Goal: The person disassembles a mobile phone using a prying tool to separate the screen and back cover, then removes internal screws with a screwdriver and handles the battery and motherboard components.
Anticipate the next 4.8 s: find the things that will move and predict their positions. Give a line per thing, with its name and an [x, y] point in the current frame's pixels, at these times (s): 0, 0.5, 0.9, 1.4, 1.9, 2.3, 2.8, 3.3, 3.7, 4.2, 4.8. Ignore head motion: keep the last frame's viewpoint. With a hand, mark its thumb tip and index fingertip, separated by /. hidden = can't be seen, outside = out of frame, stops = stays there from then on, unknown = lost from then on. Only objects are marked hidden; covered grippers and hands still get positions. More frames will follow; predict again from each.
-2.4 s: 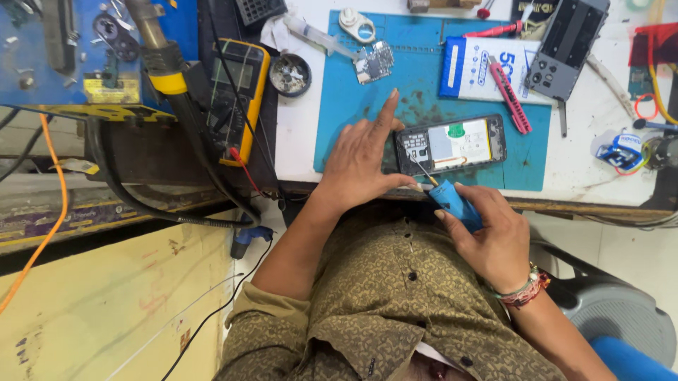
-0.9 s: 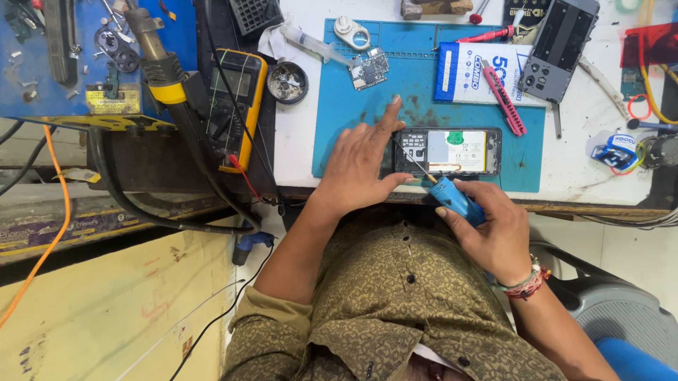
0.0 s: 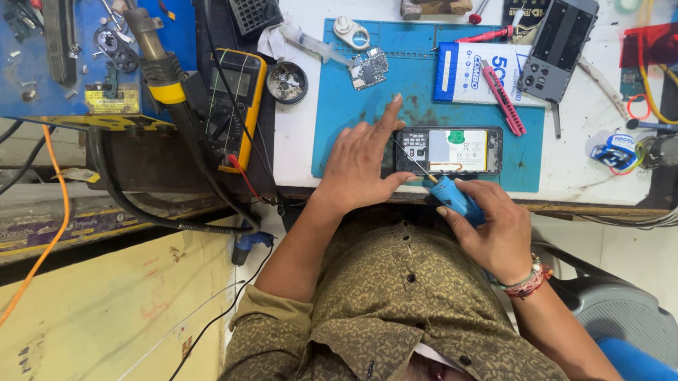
blue electric glue-removal tool: [453, 199] [452, 200] [453, 204] [455, 206] [458, 210] [464, 211] [462, 213] [470, 212] [584, 147] [586, 153] [570, 173]
left hand: [410, 182]/[393, 94] [410, 182]/[392, 96] [411, 180]/[391, 95] [413, 182]/[395, 96] [416, 179]/[399, 97] [414, 179]/[395, 96] [411, 185]/[397, 100] [411, 183]/[400, 107] [476, 361]/[583, 308] outside/[635, 361] [492, 332]/[579, 296]
right hand: [442, 210]/[458, 184] [440, 211]/[459, 187] [441, 214]/[458, 189] [442, 216]/[459, 190] [448, 223]/[468, 197] [453, 223]/[466, 195] [448, 226]/[459, 196] [459, 227]/[479, 201] [565, 153]/[604, 141] [568, 159]/[600, 148] [554, 177]/[588, 161]

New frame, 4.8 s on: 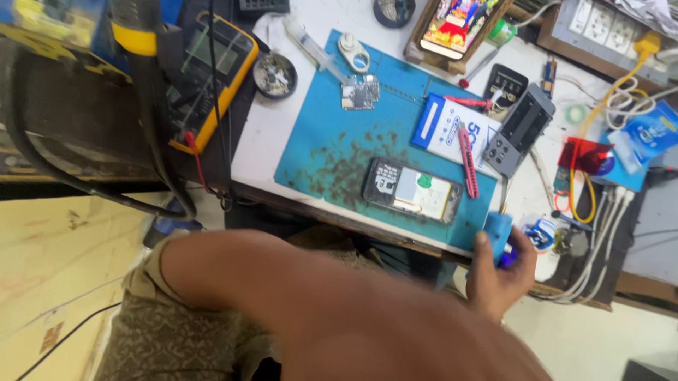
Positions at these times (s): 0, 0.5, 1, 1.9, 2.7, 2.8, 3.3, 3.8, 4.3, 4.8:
blue electric glue-removal tool: [496, 236] [452, 290] [441, 287] [426, 277] [421, 268] [423, 265] [419, 268] [419, 267] [424, 278] [420, 278]
left hand: outside/[505, 366] [374, 204]/[386, 145] [377, 205]/[388, 146] [375, 206]/[387, 150] [374, 207]/[388, 159] stops
right hand: [482, 236]/[511, 229] [440, 290]/[469, 280] [430, 289]/[453, 278] [417, 282]/[435, 265] [414, 277]/[432, 259] [415, 273]/[431, 255] [410, 275]/[429, 256] [409, 274]/[429, 257] [415, 283]/[434, 266] [410, 283]/[428, 267]

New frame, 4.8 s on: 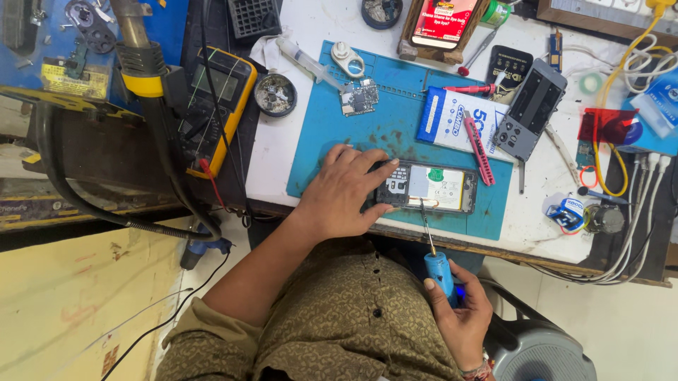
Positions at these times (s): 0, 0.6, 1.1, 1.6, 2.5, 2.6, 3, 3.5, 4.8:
blue electric glue-removal tool: [441, 276] [432, 266] [430, 266] [429, 267] [452, 267] [458, 264] [463, 237] [468, 226] [472, 224]
left hand: [387, 212]/[394, 163] [386, 213]/[393, 163] [375, 212]/[394, 148] [375, 214]/[392, 148] [376, 213]/[390, 149] [376, 213]/[389, 149] [374, 213]/[387, 147] [373, 212]/[389, 155] [374, 210]/[388, 162]
right hand: [431, 283]/[448, 264] [423, 276]/[439, 254] [419, 271]/[438, 249] [418, 273]/[436, 250] [441, 277]/[455, 250] [449, 274]/[460, 246] [457, 251]/[457, 221] [469, 240]/[463, 210] [474, 238]/[471, 209]

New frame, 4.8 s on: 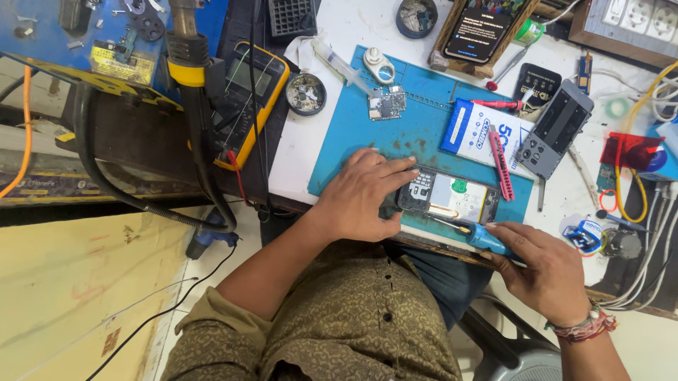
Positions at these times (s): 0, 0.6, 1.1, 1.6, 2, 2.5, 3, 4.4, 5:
blue electric glue-removal tool: [489, 241] [492, 243] [489, 242] [490, 242] [483, 244] [475, 233] [481, 220] [480, 217] [482, 215]
left hand: [395, 218]/[413, 173] [394, 219]/[412, 173] [394, 219]/[412, 173] [395, 218]/[412, 173] [396, 217]/[414, 172] [398, 218]/[414, 141] [397, 218]/[406, 137] [397, 219]/[403, 136] [408, 217]/[395, 181]
right hand: [490, 255]/[490, 226] [492, 257]/[494, 228] [487, 257]/[489, 228] [485, 257]/[492, 228] [478, 258]/[482, 229] [472, 245]/[476, 217] [474, 231]/[483, 203] [470, 228]/[480, 201] [471, 224]/[481, 197]

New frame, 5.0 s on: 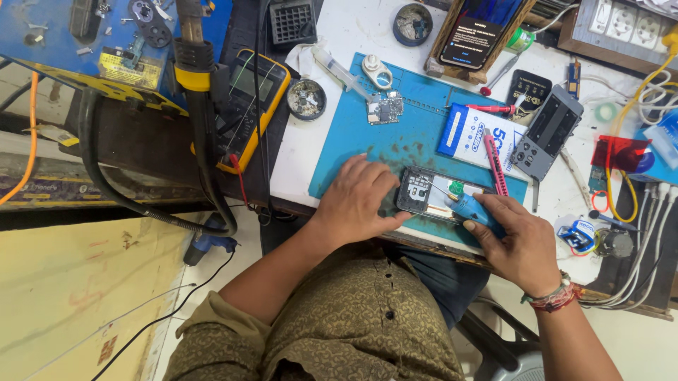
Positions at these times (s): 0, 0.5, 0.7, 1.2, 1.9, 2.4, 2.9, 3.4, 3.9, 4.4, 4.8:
blue electric glue-removal tool: [478, 214] [475, 215] [473, 216] [472, 219] [473, 227] [474, 238] [585, 213] [585, 207] stops
pink-red precision screwdriver: [490, 109] [490, 109] [490, 109] [490, 109] [490, 109] [490, 109] [490, 109] [485, 122] [496, 107] [560, 192] [559, 200]
left hand: [406, 218]/[393, 183] [406, 216]/[396, 186] [407, 216]/[396, 186] [406, 217]/[390, 188] [407, 216]/[394, 176] [407, 218]/[398, 176] [403, 214]/[393, 205] [403, 226]/[393, 215] [402, 227]/[406, 157] [395, 226]/[400, 156] [401, 221]/[407, 154]
right hand: [468, 224]/[477, 197] [467, 227]/[475, 201] [467, 227]/[473, 201] [465, 232]/[470, 205] [469, 242]/[471, 210] [468, 253]/[468, 221] [567, 219]/[599, 213] [494, 137]/[490, 117] [512, 119]/[513, 116] [559, 186]/[563, 187] [578, 198]/[554, 200]

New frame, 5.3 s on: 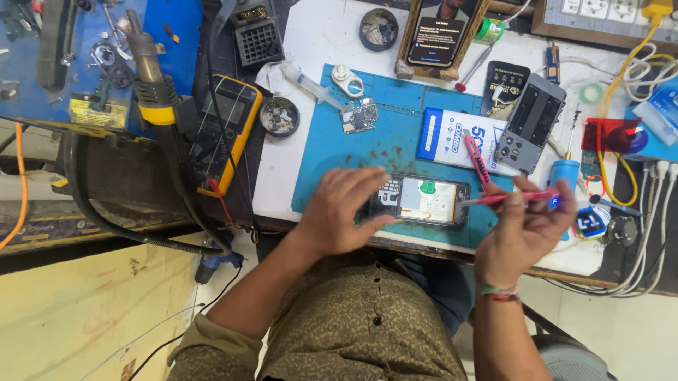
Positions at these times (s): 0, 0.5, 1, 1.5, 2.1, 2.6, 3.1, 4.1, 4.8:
opened black smartphone: [420, 200] [420, 200] [417, 198] [420, 204] [406, 205] [406, 205] [407, 206] [394, 196] [385, 188]
pink-red precision screwdriver: [516, 197] [495, 209] [509, 192] [498, 212] [483, 240] [481, 250] [476, 254] hidden [398, 202]
left hand: [394, 222]/[386, 175] [361, 192]/[346, 201] [385, 224]/[381, 159] [407, 226]/[411, 172] [386, 214]/[419, 203] [388, 214]/[421, 204] [399, 214]/[425, 205] [420, 211]/[420, 206] [377, 189]/[381, 175]
right hand: [516, 194]/[560, 182] [495, 207]/[535, 199] [499, 191]/[514, 175] [452, 217]/[447, 206] [436, 217]/[462, 217] [441, 222]/[462, 222] [446, 225]/[462, 223] [441, 225]/[446, 218] [400, 199]/[404, 193]

